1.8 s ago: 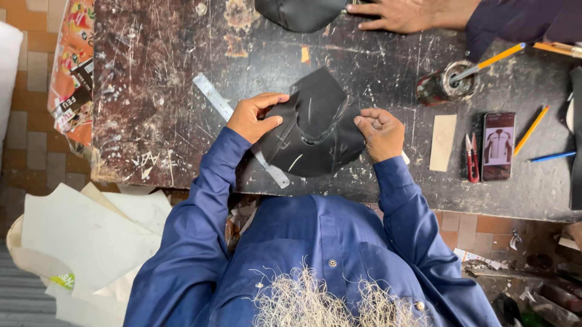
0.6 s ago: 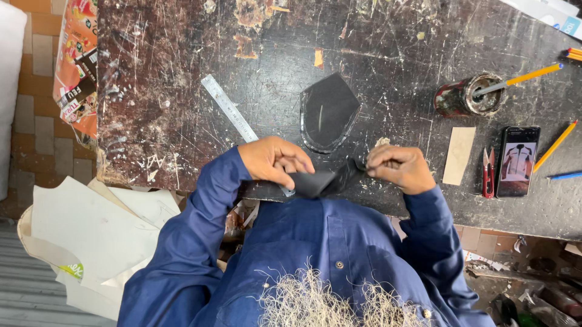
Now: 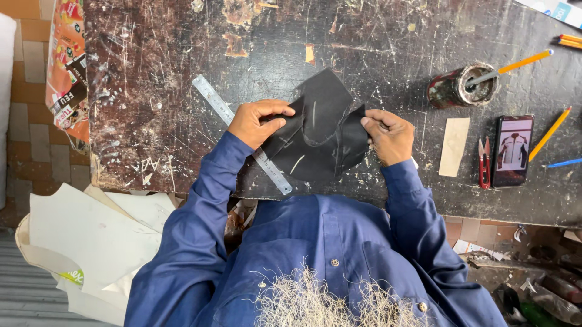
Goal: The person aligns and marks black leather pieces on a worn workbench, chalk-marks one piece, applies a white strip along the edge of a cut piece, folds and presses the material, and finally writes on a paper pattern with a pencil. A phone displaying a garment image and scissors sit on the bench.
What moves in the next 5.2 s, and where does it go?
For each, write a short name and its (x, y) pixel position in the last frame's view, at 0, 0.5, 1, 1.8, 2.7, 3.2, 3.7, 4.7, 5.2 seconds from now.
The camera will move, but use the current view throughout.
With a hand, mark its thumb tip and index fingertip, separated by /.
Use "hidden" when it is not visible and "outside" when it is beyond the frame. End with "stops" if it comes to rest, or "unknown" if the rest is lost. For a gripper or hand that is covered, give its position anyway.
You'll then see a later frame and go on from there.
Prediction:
left hand: (281, 124)/(288, 114) (278, 121)/(287, 101) (281, 123)/(291, 103) (281, 119)/(290, 99) (282, 115)/(291, 95) (284, 111)/(292, 95) (283, 111)/(292, 96) (284, 110)/(293, 98) (303, 109)/(312, 94)
right hand: (365, 121)/(365, 116) (359, 121)/(362, 115) (361, 126)/(365, 120) (356, 118)/(359, 104) stops

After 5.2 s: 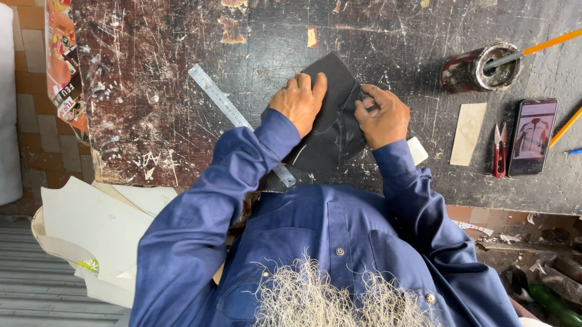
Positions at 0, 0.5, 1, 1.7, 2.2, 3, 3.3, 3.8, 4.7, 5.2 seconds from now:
curved black leather piece: (320, 150) (329, 152) (332, 154) (316, 154) (304, 166) (304, 166) (312, 160) (323, 81) (313, 66) (309, 60)
shield-shaped black leather piece: (335, 82) (335, 82) (335, 82) (335, 82) (335, 82) (335, 82) (326, 95) (334, 118) (316, 118) (312, 101)
left hand: (307, 96)/(316, 80) (321, 103)/(339, 74) (322, 101)/(344, 72) (274, 154)/(284, 143) (282, 127)/(286, 97) (260, 119)/(259, 101) (292, 106)/(282, 79) (277, 103)/(284, 96) (276, 103)/(282, 77) (246, 125)/(248, 111)
right hand: (358, 104)/(363, 86) (360, 108)/(363, 91) (357, 106)/(360, 84) (357, 163)/(344, 146) (329, 160)/(345, 107) (311, 126)/(307, 88) (355, 95)/(370, 67) (381, 105)/(382, 97) (321, 124)/(336, 79) (289, 150)/(278, 112)

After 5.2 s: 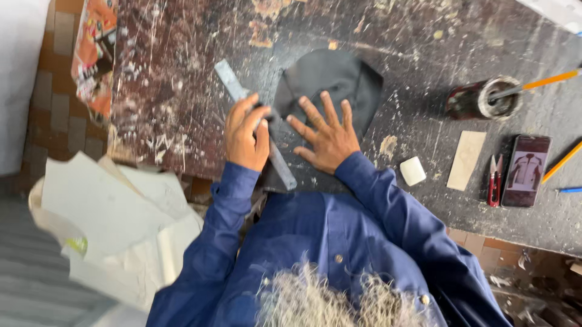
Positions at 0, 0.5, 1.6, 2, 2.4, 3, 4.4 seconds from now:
curved black leather piece: (329, 67) (345, 72) (376, 160) (375, 169) (376, 164) (377, 163) (371, 166)
shield-shaped black leather piece: (326, 107) (337, 125) (364, 102) (367, 90) (368, 87) (365, 90) (362, 89)
left hand: (260, 122)/(264, 109) (280, 109)/(284, 94) (343, 140)/(343, 126) (377, 124)/(371, 113) (369, 113)/(372, 106) (369, 119)/(374, 110) (372, 146)/(379, 99)
right hand: (297, 153)/(291, 114) (335, 183)/(326, 171) (386, 171)/(381, 164) (389, 136)/(392, 123) (383, 137)/(390, 112) (383, 134)/(386, 112) (381, 141)/(387, 116)

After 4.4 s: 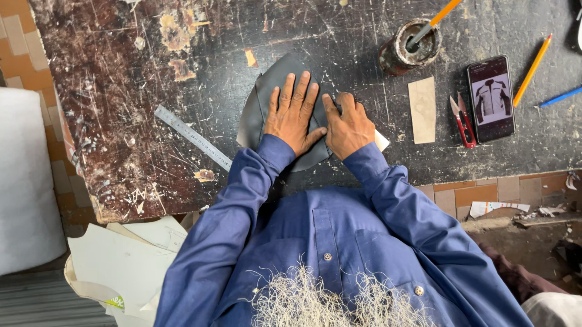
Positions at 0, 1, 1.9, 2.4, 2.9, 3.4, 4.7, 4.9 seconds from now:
curved black leather piece: (311, 153) (277, 152) (286, 149) (249, 112) outside hidden outside outside
shield-shaped black leather piece: (284, 82) (282, 91) (279, 95) (291, 90) (269, 61) outside outside outside
left hand: (327, 128)/(314, 82) (235, 119)/(232, 112) (250, 141)/(237, 136) (244, 107)/(227, 85) outside outside unknown
right hand: (331, 121)/(325, 96) (292, 146)/(286, 108) (281, 73)/(279, 50) (309, 73)/(311, 62) (318, 93)/(317, 72) (325, 139)/(318, 130) (443, 190)/(436, 180) (459, 201)/(451, 191)

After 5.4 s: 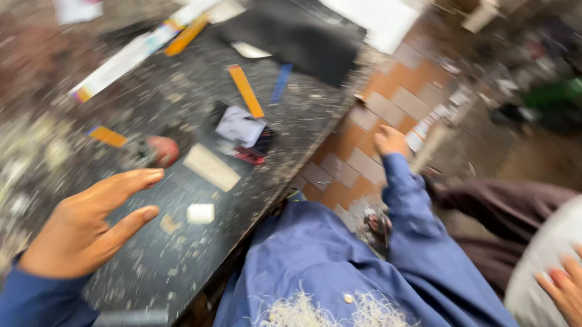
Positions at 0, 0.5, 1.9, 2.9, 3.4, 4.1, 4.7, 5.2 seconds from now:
beige paper pattern strip: (211, 167) (211, 167) (227, 168) (240, 173) (163, 226) (162, 273) (178, 265) (183, 260)
yellow pencil with red tip: (246, 91) (246, 91) (268, 90) (283, 157) (263, 178) (178, 238) (204, 222) (204, 238)
left hand: (149, 215)/(152, 178) (158, 305)/(154, 296) (223, 163)/(202, 138) (225, 163)/(224, 159) (160, 250)/(155, 244) (154, 299)/(153, 292) (172, 263)/(158, 249) (164, 247)/(155, 250)
right hand: (372, 127)/(379, 113) (285, 145)/(280, 140) (262, 84)/(253, 73) (269, 155)/(265, 155) (253, 175)/(243, 167) (164, 255)/(155, 247) (192, 226)/(192, 226) (182, 239)/(184, 234)

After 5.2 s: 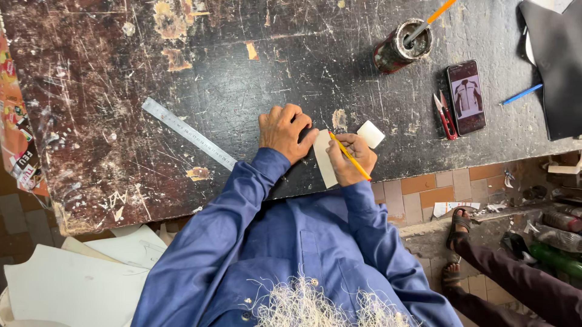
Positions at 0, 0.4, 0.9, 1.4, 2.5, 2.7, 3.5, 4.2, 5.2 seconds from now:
yellow pencil with red tip: (349, 156) (345, 160) (344, 160) (368, 180) (355, 156) (353, 155) (352, 157) (349, 158) (345, 158)
right hand: (335, 141)/(337, 138) (331, 144)/(336, 143) (329, 144)/(334, 143) (348, 164)/(349, 159) (335, 140)/(338, 137) (334, 141)/(336, 138) (333, 141)/(335, 138) (331, 143)/(333, 141) (327, 143)/(330, 141)

